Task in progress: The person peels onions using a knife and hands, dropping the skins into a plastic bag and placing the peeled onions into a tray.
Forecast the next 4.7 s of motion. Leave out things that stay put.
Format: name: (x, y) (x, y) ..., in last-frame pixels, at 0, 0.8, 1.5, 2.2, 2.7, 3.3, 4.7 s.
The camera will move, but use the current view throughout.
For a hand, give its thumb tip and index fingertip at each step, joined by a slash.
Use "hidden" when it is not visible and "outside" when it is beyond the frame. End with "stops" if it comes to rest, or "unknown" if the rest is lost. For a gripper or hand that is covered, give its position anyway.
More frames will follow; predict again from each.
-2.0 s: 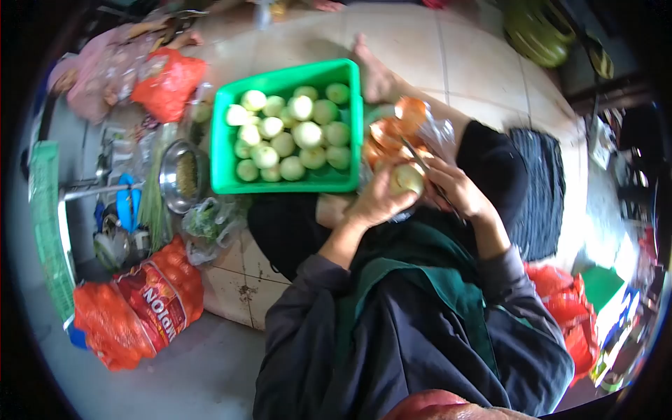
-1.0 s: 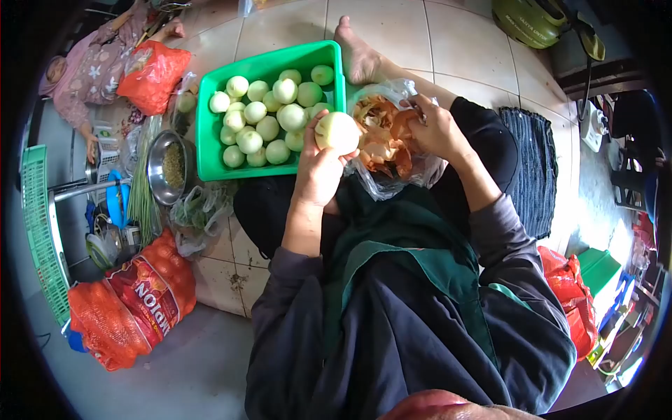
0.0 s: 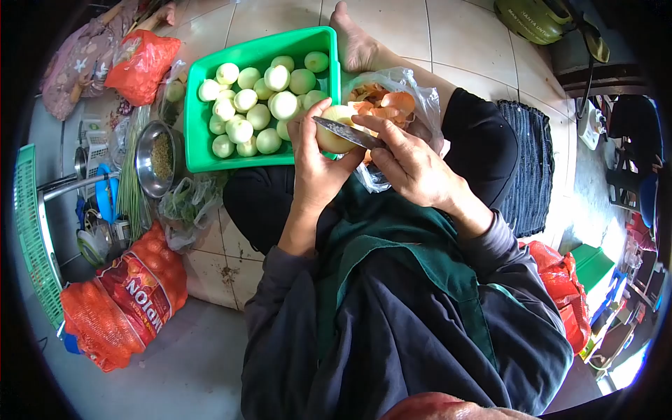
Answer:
pale peeled onion: (337, 129) (328, 142) (328, 141) (335, 141) (332, 143) (340, 144) (352, 138)
small kitchen knife: (368, 140) (362, 124) (355, 151) (353, 144) (380, 118) (365, 129) (394, 111)
left hand: (362, 146)/(328, 102) (294, 134)/(332, 120) (300, 129)/(326, 116) (313, 129)/(330, 118) (322, 143)/(322, 113) (353, 154)/(330, 119) (351, 153)/(336, 108)
right hand: (376, 153)/(364, 117) (381, 142)/(367, 114) (369, 165)/(350, 129) (364, 156)/(353, 131) (388, 134)/(378, 111) (379, 148)/(367, 123) (398, 123)/(394, 104)

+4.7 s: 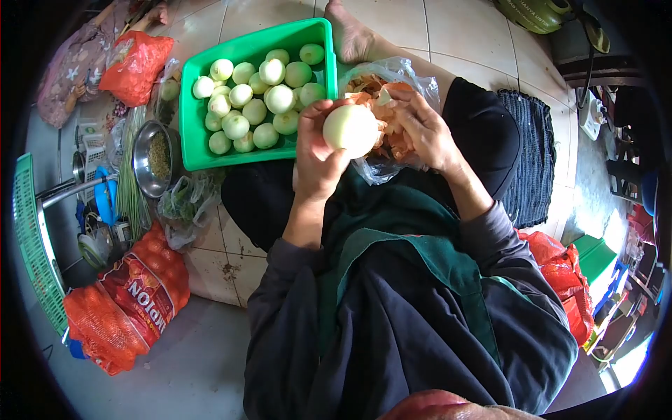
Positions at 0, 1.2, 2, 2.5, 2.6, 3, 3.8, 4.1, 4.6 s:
pale peeled onion: (350, 130) (325, 114) (374, 124) (355, 129) (342, 126) (304, 119) (307, 120) (309, 118) (264, 76)
small kitchen knife: (393, 102) (417, 114) (408, 112) (390, 127) (405, 121) (419, 107) (376, 120) (379, 119) (428, 111)
left hand: (349, 146)/(332, 100) (318, 122)/(318, 98) (360, 157)/(334, 93) (358, 149)/(341, 105) (337, 144)/(332, 105) (278, 123)/(311, 111) (281, 124)/(316, 110) (282, 123)/(317, 106) (284, 90)/(289, 90)
right hand: (397, 114)/(392, 95) (399, 131)/(402, 116) (373, 157)/(388, 96) (370, 155)/(376, 102) (388, 142)/(383, 109) (403, 128)/(398, 109) (387, 136)/(376, 111) (388, 132)/(378, 110) (415, 117)/(418, 100)

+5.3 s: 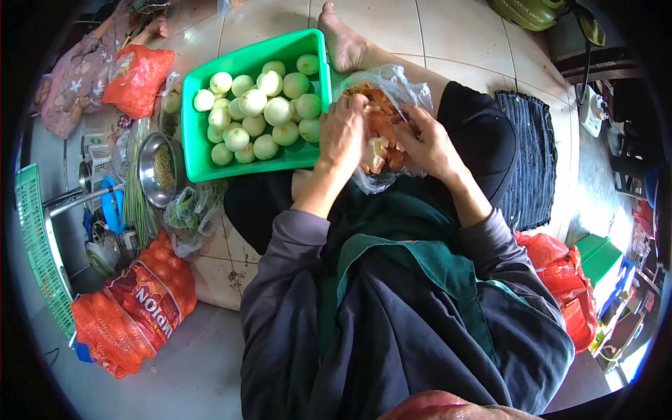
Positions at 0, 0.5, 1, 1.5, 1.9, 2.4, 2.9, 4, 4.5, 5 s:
yellow onion: hidden hidden (349, 120) (354, 121) (348, 131) (352, 142) (353, 143) (360, 147) (360, 147) (343, 149)
small kitchen knife: (405, 119) (404, 122) (396, 120) (402, 118) (383, 129) (378, 148) (370, 145) (384, 144) (388, 142) (403, 141)
left hand: (362, 115)/(363, 105) (346, 121)/(350, 107) (360, 138)/(347, 89) (367, 134)/(349, 107) (370, 150)/(342, 109) (378, 159)/(345, 123) (377, 159)/(346, 125) (377, 159)/(350, 128) (380, 161)/(353, 125) (354, 176)/(332, 121)
right hand: (397, 130)/(398, 108) (398, 135)/(397, 116) (388, 136)/(390, 115) (381, 139)/(381, 114) (402, 147)/(386, 114) (392, 158)/(373, 120) (383, 154)/(371, 122) (379, 138)/(371, 126) (387, 133)/(377, 123) (389, 132)/(385, 124)

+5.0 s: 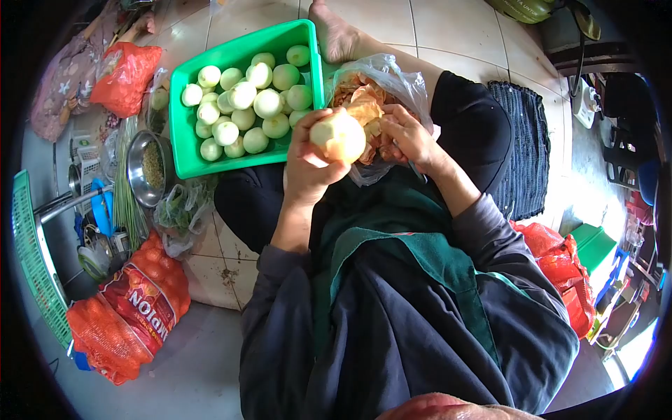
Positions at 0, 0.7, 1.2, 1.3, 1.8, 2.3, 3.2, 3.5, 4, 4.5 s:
yellow onion: (338, 139) (335, 122) (336, 127) (336, 127) (339, 129) (344, 131) (330, 130) (330, 124) (341, 128) (342, 129)
small kitchen knife: (397, 130) (356, 139) (357, 138) (359, 137) (379, 118) (368, 122) (385, 119) (400, 112) (363, 142) (373, 124)
left hand: (350, 167)/(325, 111) (365, 136)/(322, 102) (363, 135)/(319, 109) (362, 133)/(319, 110) (364, 137)/(323, 112) (369, 138)/(331, 112) (333, 142)/(316, 103) (340, 129)/(319, 103) (362, 146)/(333, 104) (362, 140)/(336, 107)
right hand: (383, 121)/(379, 114) (367, 152)/(356, 118) (368, 153)/(355, 119) (368, 151)/(355, 117) (384, 130)/(375, 104) (382, 135)/(367, 110) (384, 125)/(378, 108) (405, 117)/(396, 95) (375, 152)/(359, 117) (381, 140)/(366, 115)

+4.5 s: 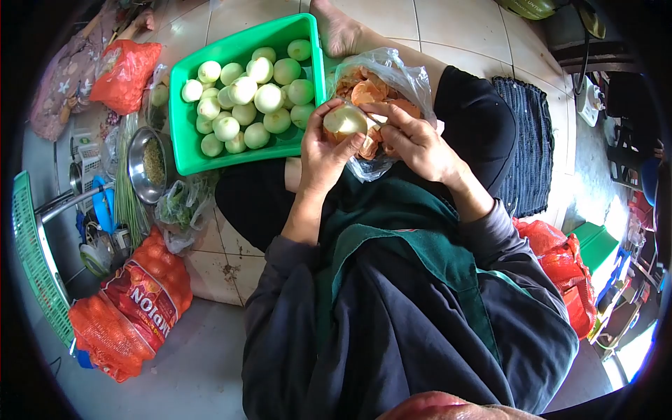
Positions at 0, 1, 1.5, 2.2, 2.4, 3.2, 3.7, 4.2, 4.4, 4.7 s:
small kitchen knife: (376, 120) (371, 125) (360, 125) (378, 124) (385, 116) (378, 123) (373, 128) (377, 129) (378, 129) (371, 131)
left hand: (364, 135)/(338, 102) (359, 137)/(335, 103) (358, 133)/(334, 106) (357, 132)/(329, 105) (355, 131)/(331, 105) (343, 121)/(325, 100) (356, 128)/(323, 107) (370, 136)/(333, 108) (370, 139)/(336, 111) (361, 131)/(322, 108)
right hand: (384, 136)/(369, 110) (380, 134)/(366, 110) (374, 137)/(359, 111) (377, 137)/(363, 112) (385, 119)/(375, 103) (378, 140)/(369, 116) (375, 136)/(365, 119) (377, 124)/(370, 125) (376, 120)/(372, 125) (374, 129)/(365, 123)

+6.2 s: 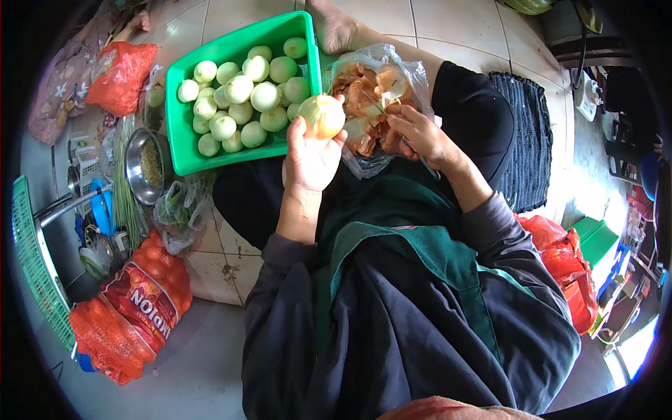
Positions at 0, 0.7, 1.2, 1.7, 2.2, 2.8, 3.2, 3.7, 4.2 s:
yellow onion: (321, 117) (333, 116) (324, 117) (338, 120) (330, 114) (334, 116) (338, 118) (335, 122) (328, 122)
small kitchen knife: (403, 128) (364, 123) (397, 112) (398, 107) (389, 103) (362, 124) (372, 120) (385, 113) (403, 115)
left hand: (292, 116)/(324, 96) (355, 127)/(317, 98) (306, 117)/(329, 95) (309, 117)/(340, 104) (306, 111)/(333, 99) (315, 115)/(333, 102) (315, 117)/(335, 104) (319, 119)/(332, 104) (296, 119)/(331, 99)
right hand: (391, 118)/(386, 114) (373, 133)/(365, 103) (392, 114)/(380, 99) (399, 110)/(390, 96) (393, 119)/(394, 97) (372, 136)/(366, 100) (373, 126)/(362, 103) (383, 120)/(373, 100) (401, 114)/(395, 101)

